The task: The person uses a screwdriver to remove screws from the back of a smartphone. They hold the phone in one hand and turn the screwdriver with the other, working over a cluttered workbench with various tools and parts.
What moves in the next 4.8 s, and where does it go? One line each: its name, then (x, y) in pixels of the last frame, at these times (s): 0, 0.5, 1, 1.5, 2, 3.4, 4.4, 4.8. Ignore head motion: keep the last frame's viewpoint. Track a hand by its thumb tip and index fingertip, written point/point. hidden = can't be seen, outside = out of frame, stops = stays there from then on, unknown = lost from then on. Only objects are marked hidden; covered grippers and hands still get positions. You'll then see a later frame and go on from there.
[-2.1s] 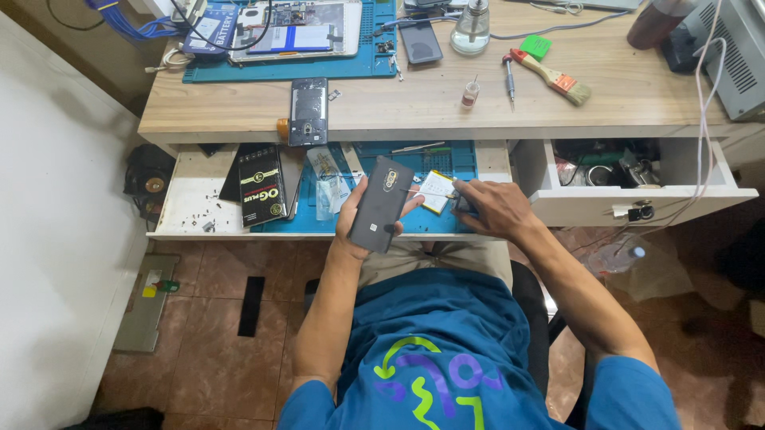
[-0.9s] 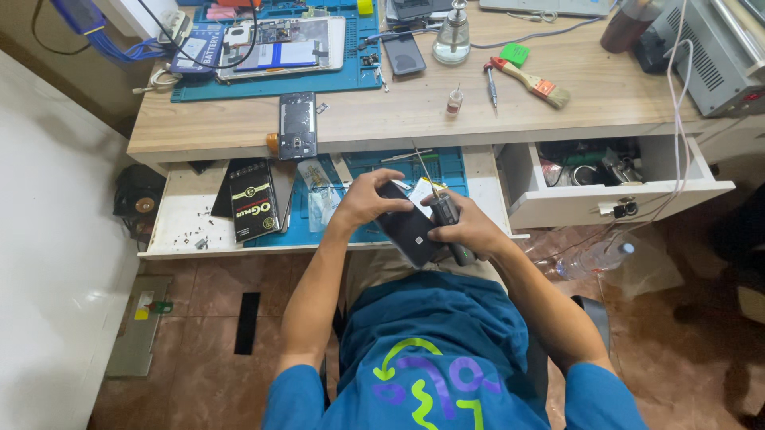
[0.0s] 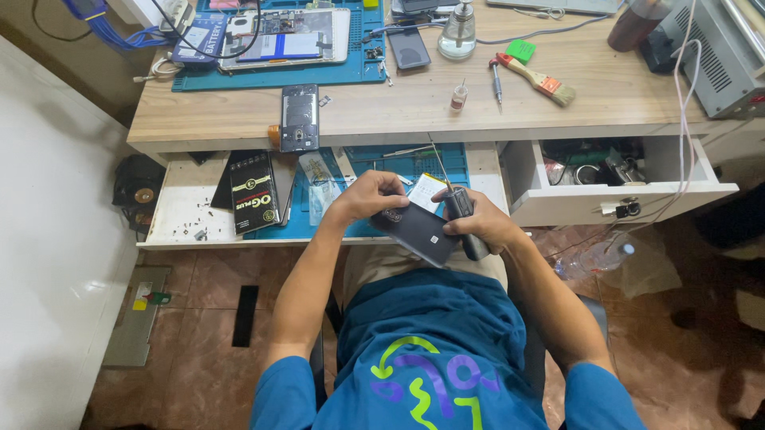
black smartphone back cover: (415, 231) (420, 230) (418, 240) (428, 228) (426, 214) (412, 227) (441, 227) (487, 248)
dark electric screwdriver with long thin shaft: (464, 217) (468, 218) (464, 219) (481, 203) (481, 197) (462, 198) (475, 187) (492, 200)
left hand: (408, 201)/(408, 195) (398, 200)/(409, 183) (412, 208)/(411, 213) (406, 205)/(409, 207) (402, 195)/(398, 211) (431, 191)/(422, 210) (439, 149)/(426, 100) (421, 175)/(418, 178)
right hand: (442, 230)/(436, 199) (449, 229)/(440, 200) (447, 238)/(433, 205) (459, 211)/(454, 180) (457, 202)/(461, 170) (437, 208)/(435, 176) (456, 211)/(444, 178) (494, 224)/(470, 199)

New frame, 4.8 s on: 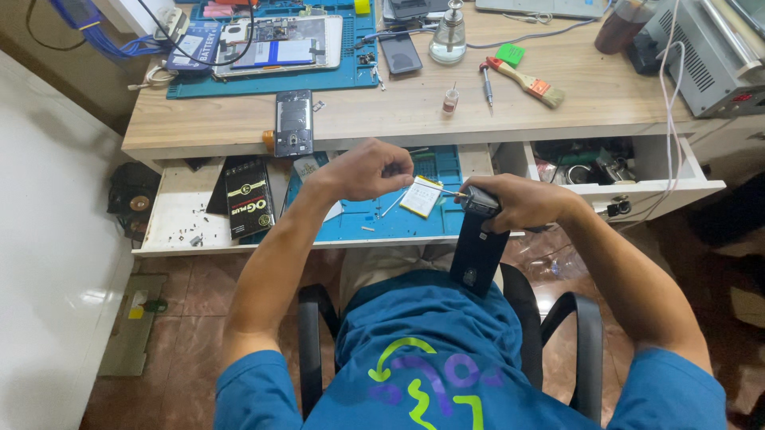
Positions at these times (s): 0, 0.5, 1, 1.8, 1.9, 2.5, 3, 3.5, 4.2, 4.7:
black smartphone back cover: (479, 251) (501, 269) (443, 230) (410, 216) (408, 220) (412, 227) (403, 227) (412, 220) (414, 226) (421, 229)
dark electric screwdriver with long thin shaft: (483, 203) (499, 221) (492, 186) (463, 187) (460, 188) (457, 186) (453, 189) (455, 194) (445, 197) (448, 204)
left hand: (413, 180)/(409, 183) (379, 190)/(377, 195) (379, 202)/(382, 191) (380, 175)/(386, 170) (394, 174)/(395, 181) (414, 198)/(424, 187) (417, 181)/(411, 195) (408, 165)/(411, 177) (406, 179)/(405, 170) (410, 182)/(411, 171)
right hand: (486, 227)/(461, 203) (507, 243)/(477, 222) (469, 210)/(457, 169) (442, 193)/(437, 160) (437, 196)/(431, 163) (438, 198)/(432, 163) (432, 200)/(425, 161) (431, 194)/(437, 166) (420, 202)/(426, 170) (424, 209)/(426, 178)

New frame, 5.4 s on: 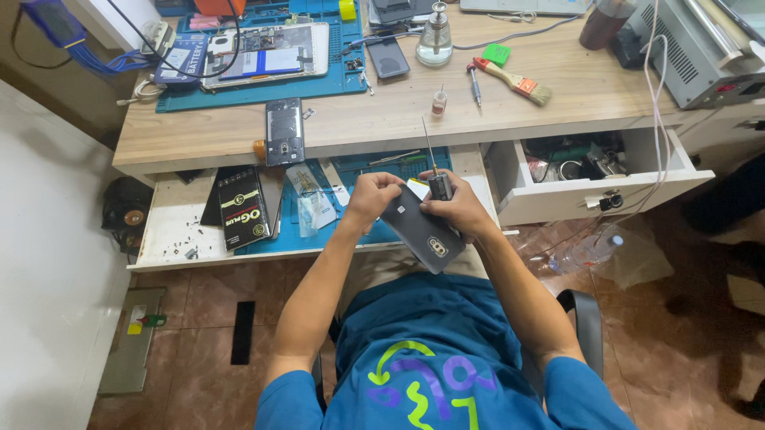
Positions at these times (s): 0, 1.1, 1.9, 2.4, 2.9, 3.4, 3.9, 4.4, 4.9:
black smartphone back cover: (422, 228) (416, 230) (418, 235) (414, 234) (413, 230) (388, 192) (346, 180) (359, 190) (363, 194)
dark electric screwdriver with long thin shaft: (442, 197) (436, 199) (436, 201) (433, 201) (430, 196) (423, 176) (442, 219) stops
left hand: (400, 189)/(405, 184) (394, 185)/(399, 186) (396, 190)/(397, 191) (386, 187)/(391, 192) (391, 178)/(391, 192) (387, 185)/(401, 181) (321, 169)/(356, 155) (338, 170)/(376, 174) (350, 167)/(387, 184)
right hand: (420, 211)/(420, 177) (415, 211)/(413, 178) (417, 215)/(414, 182) (414, 217)/(410, 183) (412, 209)/(410, 176) (400, 174)/(411, 146) (428, 232)/(435, 205) (440, 241)/(438, 210) (440, 232)/(435, 204)

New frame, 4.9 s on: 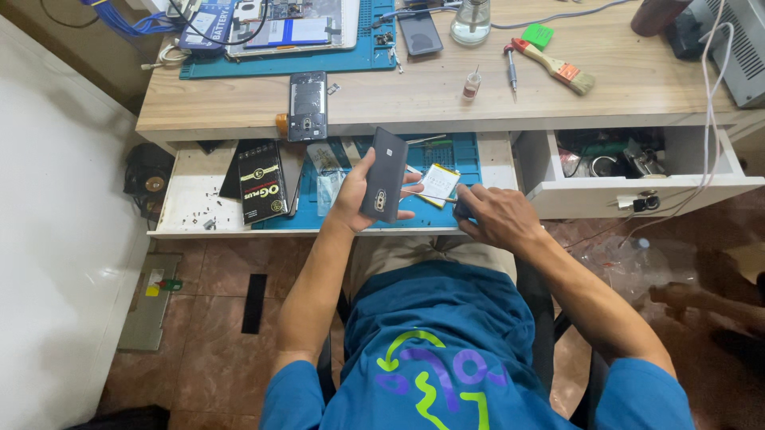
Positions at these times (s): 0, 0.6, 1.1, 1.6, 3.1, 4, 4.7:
left hand: (374, 146)/(410, 166) (376, 148)/(413, 169) (376, 149)/(413, 169) (376, 150)/(411, 170) (374, 151)/(411, 169) (375, 149)/(414, 171) (382, 153)/(419, 179)

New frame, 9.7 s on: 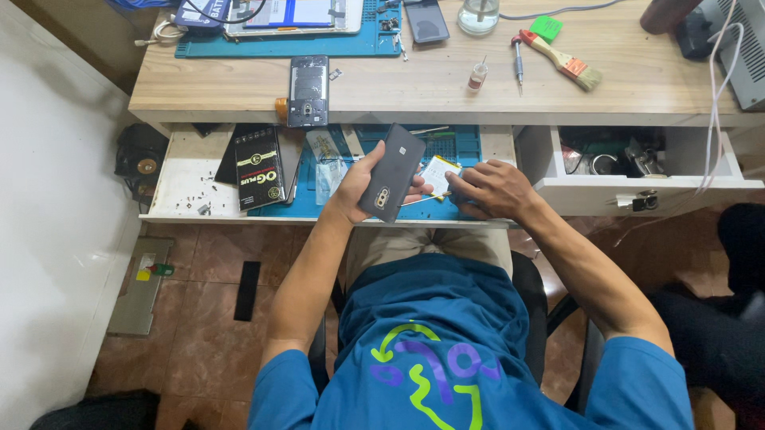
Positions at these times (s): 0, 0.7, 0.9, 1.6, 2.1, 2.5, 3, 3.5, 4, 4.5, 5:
black smartphone back cover: (392, 173) (383, 166) (385, 165) (372, 161) (371, 157) (344, 168) (341, 185) (341, 186) (344, 186) stops
dark electric screwdriver with long thin shaft: (460, 195) (456, 197) (456, 197) (455, 202) (454, 201) (447, 218) (440, 226) stops
left hand: (384, 142)/(421, 169) (369, 136)/(411, 156) (370, 135)/(412, 154) (352, 135)/(398, 145) (348, 131)/(395, 138) (313, 164)/(349, 137) (314, 197)/(333, 156) (317, 197)/(336, 155) (318, 198)/(338, 155) stops
right hand: (455, 199)/(442, 176) (453, 202)/(441, 179) (453, 203)/(439, 178) (452, 208)/(439, 182) (451, 206)/(439, 182) (444, 231)/(442, 193) (433, 241)/(438, 207) stops

